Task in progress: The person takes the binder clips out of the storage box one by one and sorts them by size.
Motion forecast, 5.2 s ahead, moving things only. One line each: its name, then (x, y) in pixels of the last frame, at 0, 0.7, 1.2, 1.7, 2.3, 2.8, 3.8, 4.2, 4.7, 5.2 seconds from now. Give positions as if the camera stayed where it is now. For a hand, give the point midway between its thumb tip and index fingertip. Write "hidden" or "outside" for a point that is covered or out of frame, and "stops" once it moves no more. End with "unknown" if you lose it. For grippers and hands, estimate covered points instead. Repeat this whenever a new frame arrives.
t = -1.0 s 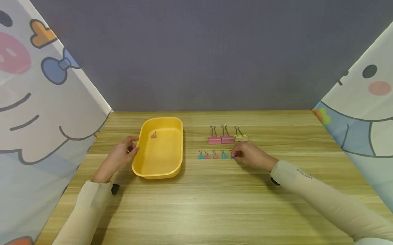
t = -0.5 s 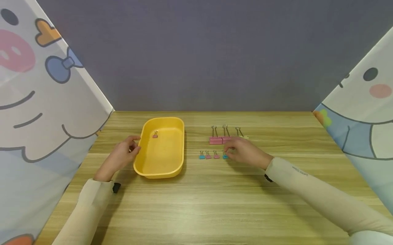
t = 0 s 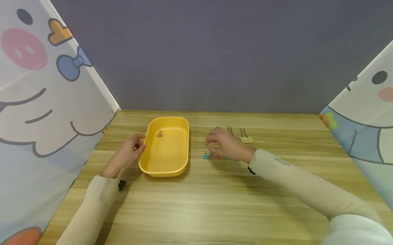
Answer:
small pink binder clip: (160, 135) (160, 135) hidden hidden hidden hidden (163, 139) (184, 135) (213, 139) (243, 152)
right hand: (206, 150) (170, 138) (155, 138) (152, 144) (156, 143) (159, 142) (162, 141) (182, 137) (213, 143) (245, 155)

